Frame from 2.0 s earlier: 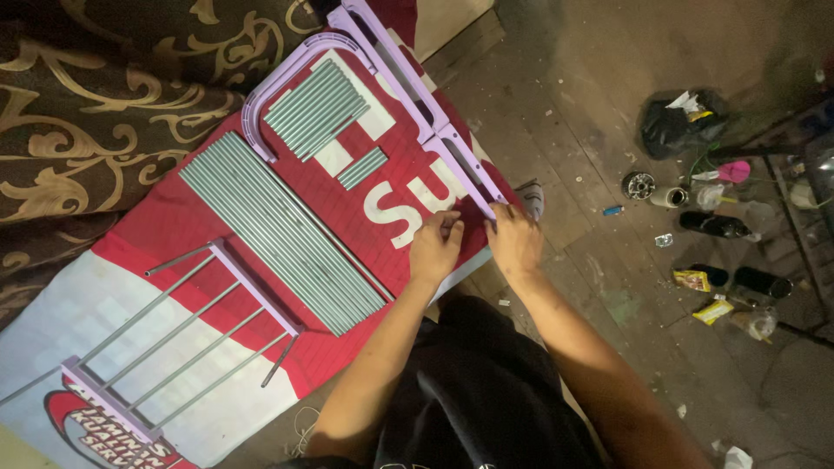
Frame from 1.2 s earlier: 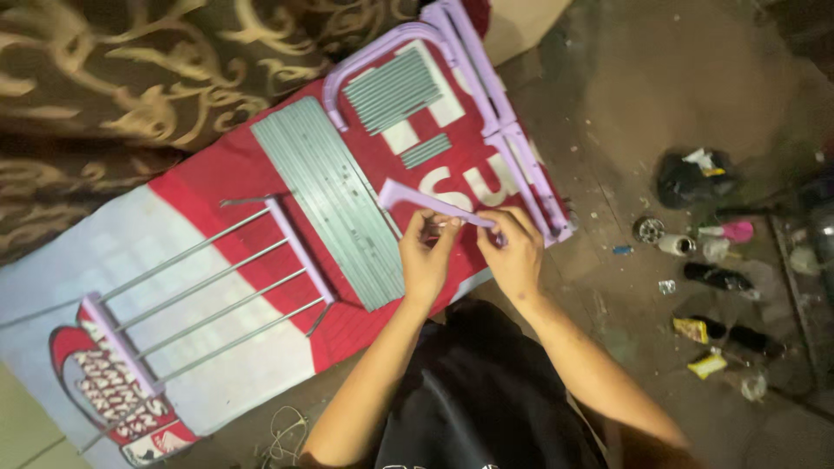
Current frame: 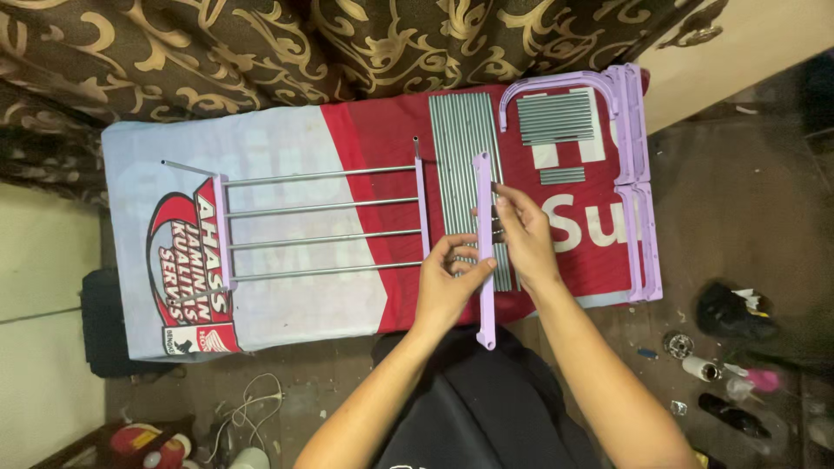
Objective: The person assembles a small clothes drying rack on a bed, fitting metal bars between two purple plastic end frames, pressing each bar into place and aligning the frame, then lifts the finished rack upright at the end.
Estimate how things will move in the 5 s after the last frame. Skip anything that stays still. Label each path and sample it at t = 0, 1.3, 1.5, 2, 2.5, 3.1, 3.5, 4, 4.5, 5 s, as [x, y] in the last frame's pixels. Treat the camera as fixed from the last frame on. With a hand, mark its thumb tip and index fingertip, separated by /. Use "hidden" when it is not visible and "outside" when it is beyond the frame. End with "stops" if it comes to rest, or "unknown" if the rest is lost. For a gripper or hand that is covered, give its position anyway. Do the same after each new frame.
purple plastic end frame: [485, 250] [454, 214] [454, 215] [453, 214] [454, 213] [462, 204] [460, 207] [475, 211] [466, 204] [471, 201]
left hand: [492, 263]/[480, 241] [455, 273]/[449, 252] [457, 274]/[449, 252] [455, 272]/[449, 253] [456, 269]/[452, 250] [462, 271]/[461, 231] [463, 281]/[460, 241] [456, 274]/[454, 247] [442, 158]/[439, 136] [439, 156]/[441, 145]
right hand: [501, 203]/[493, 189] [458, 168]/[456, 158] [458, 169]/[456, 161] [456, 171]/[455, 164] [457, 163]/[454, 152] [463, 151]/[457, 143] [460, 154]/[454, 145] [463, 158]/[456, 149] [449, 150]/[451, 147] [446, 156]/[457, 150]

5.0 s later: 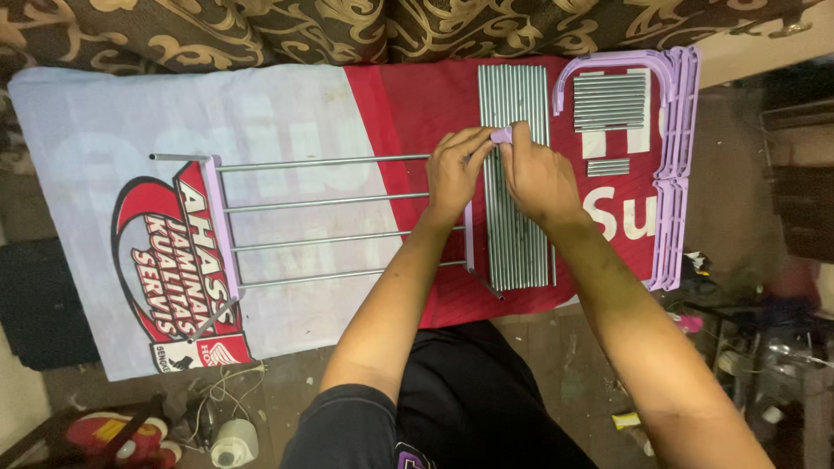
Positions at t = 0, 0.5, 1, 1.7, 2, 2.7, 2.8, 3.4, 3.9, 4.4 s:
purple plastic end frame: [528, 199] [528, 201] [523, 214] [514, 217] [515, 217] [506, 217] [505, 216] [500, 216] [491, 214] [493, 216]
left hand: [491, 143]/[492, 130] [489, 143]/[491, 129] [490, 162]/[482, 129] [496, 311]/[501, 301] [498, 310]/[502, 300] [497, 318]/[491, 296] [494, 317]/[488, 296] [503, 172]/[492, 139] [503, 145]/[496, 157] [506, 145]/[498, 155]
right hand: [504, 146]/[516, 139] [495, 151]/[510, 142] [532, 287]/[536, 263] [515, 300]/[525, 309] [515, 299]/[517, 299] [506, 300]/[508, 293] [503, 299]/[507, 292] [507, 271]/[498, 260] [502, 277]/[472, 294] [502, 279]/[477, 300]

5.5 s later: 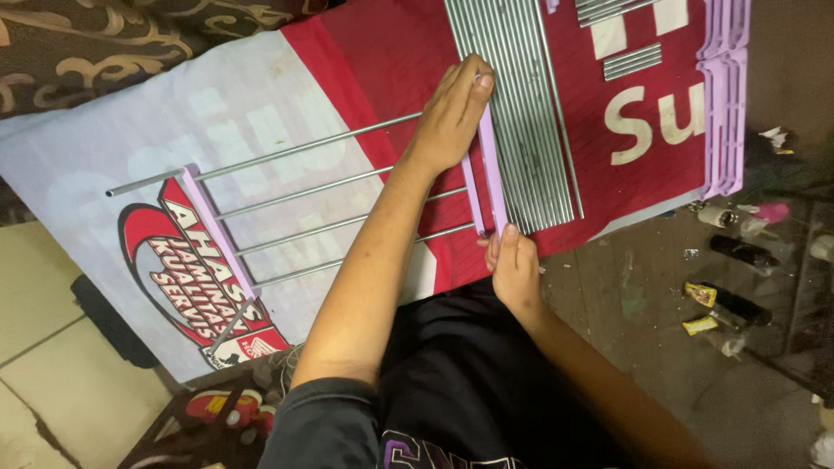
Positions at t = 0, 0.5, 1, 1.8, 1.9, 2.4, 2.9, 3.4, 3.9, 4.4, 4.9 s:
purple plastic end frame: [490, 156] [494, 183] [493, 164] [494, 160] [492, 159] [493, 164] [497, 165] [496, 166] [487, 161] [488, 156] [490, 134]
rack of metal bars with purple ends: [345, 198] [345, 198] [345, 198] [345, 198] [345, 198] [345, 198] [345, 198] [345, 198] [340, 191] [344, 181] [341, 170]
left hand: [484, 76]/[483, 85] [482, 87]/[457, 66] [479, 98]/[465, 71] [480, 98]/[465, 68] [481, 98]/[465, 70] [474, 88]/[463, 55] [478, 82]/[474, 61] [476, 82]/[472, 61] [436, 184]/[418, 156] [383, 235]/[385, 225] [384, 219]/[384, 209]
right hand: [517, 226]/[497, 255] [513, 216]/[498, 212] [501, 210]/[490, 229] [501, 210]/[491, 233] [501, 209]/[490, 231] [497, 204]/[485, 217] [494, 206]/[485, 218] [493, 204]/[483, 214] [492, 201]/[483, 201] [495, 202]/[497, 188] [496, 182]/[499, 167]

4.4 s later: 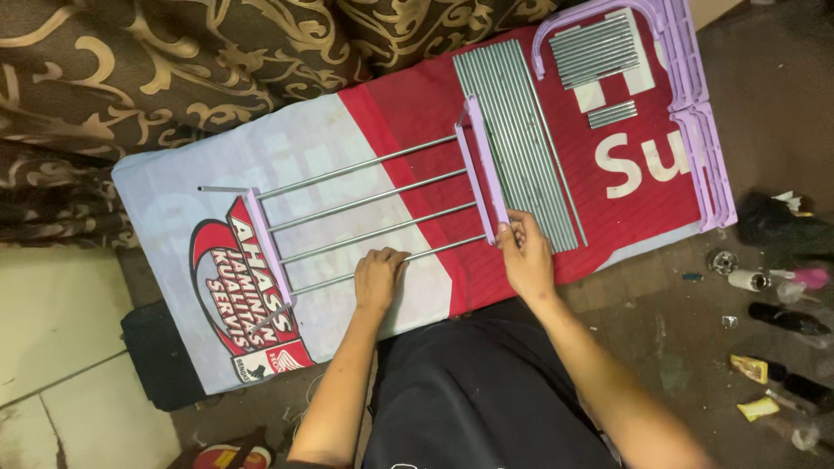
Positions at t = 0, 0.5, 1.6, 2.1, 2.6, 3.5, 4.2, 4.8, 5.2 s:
purple plastic end frame: hidden hidden hidden hidden hidden [679, 163] [659, 169] [647, 179] [623, 198]
left hand: [405, 265]/[408, 257] [407, 250]/[407, 242] [462, 230]/[440, 184] [590, 251]/[577, 184] [658, 259]/[647, 198] [636, 217]/[633, 167] [638, 203]/[630, 182] [626, 211]/[615, 195] [629, 191]/[615, 194]
right hand: [503, 225]/[504, 215] [502, 208]/[505, 197] [560, 229]/[577, 202] [647, 268]/[697, 243] [709, 264]/[754, 238] [661, 204]/[679, 187] [647, 203]/[662, 185] [641, 196]/[656, 186] [622, 200]/[620, 192]

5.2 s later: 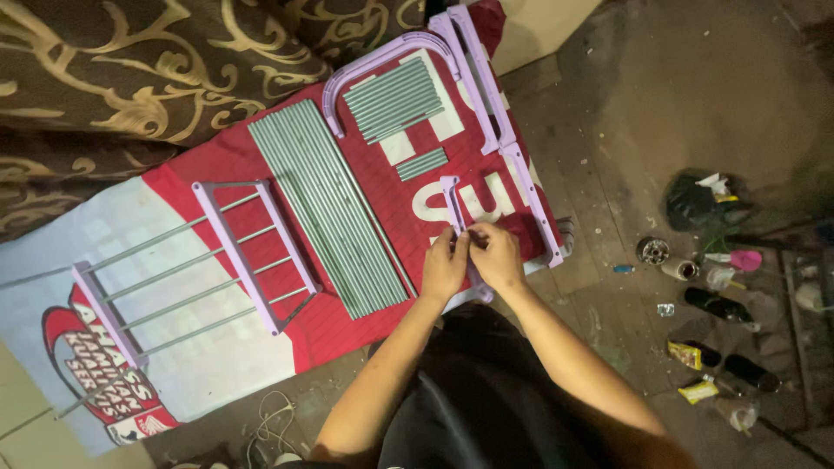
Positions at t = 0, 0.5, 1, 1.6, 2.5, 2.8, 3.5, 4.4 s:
purple plastic end frame: [463, 238] [411, 243] [302, 307] [205, 369] [194, 337] [100, 356] [63, 334] [63, 333]
left hand: [467, 231]/[461, 231] [410, 238]/[419, 230] [294, 313]/[305, 292] [191, 378]/[187, 348] [190, 336]/[187, 317] [99, 348]/[82, 332] [49, 325]/[49, 302] [49, 322]/[45, 300]
right hand: [469, 237]/[470, 227] [425, 255]/[416, 253] [321, 320]/[312, 304] [229, 377]/[224, 359] [227, 361]/[227, 345] [204, 355]/[202, 346] [181, 348]/[184, 342] [174, 344]/[178, 339]

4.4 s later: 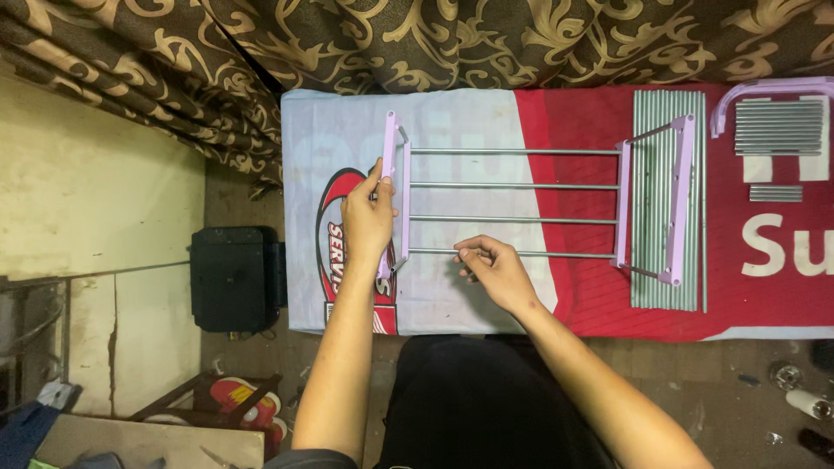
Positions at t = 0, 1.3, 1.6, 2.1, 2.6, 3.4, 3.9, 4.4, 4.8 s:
purple plastic end frame: [386, 195] [405, 204] [416, 229] [417, 231] [418, 226] [416, 219] stops
rack of metal bars with purple ends: [513, 203] [514, 204] [522, 214] stops
left hand: [387, 180]/[380, 159] [406, 281]/[411, 269] [425, 301]/[427, 291] [427, 302]/[429, 288] [429, 309]/[417, 295] [428, 306]/[420, 290] [427, 304]/[421, 289] [434, 305]/[426, 287] [434, 309]/[421, 284]
right hand: [464, 253]/[457, 251] [403, 125]/[398, 124] [408, 148]/[403, 148] [408, 151]/[405, 151] [433, 225]/[431, 223] [418, 290]/[426, 287] [421, 287]/[427, 283] stops

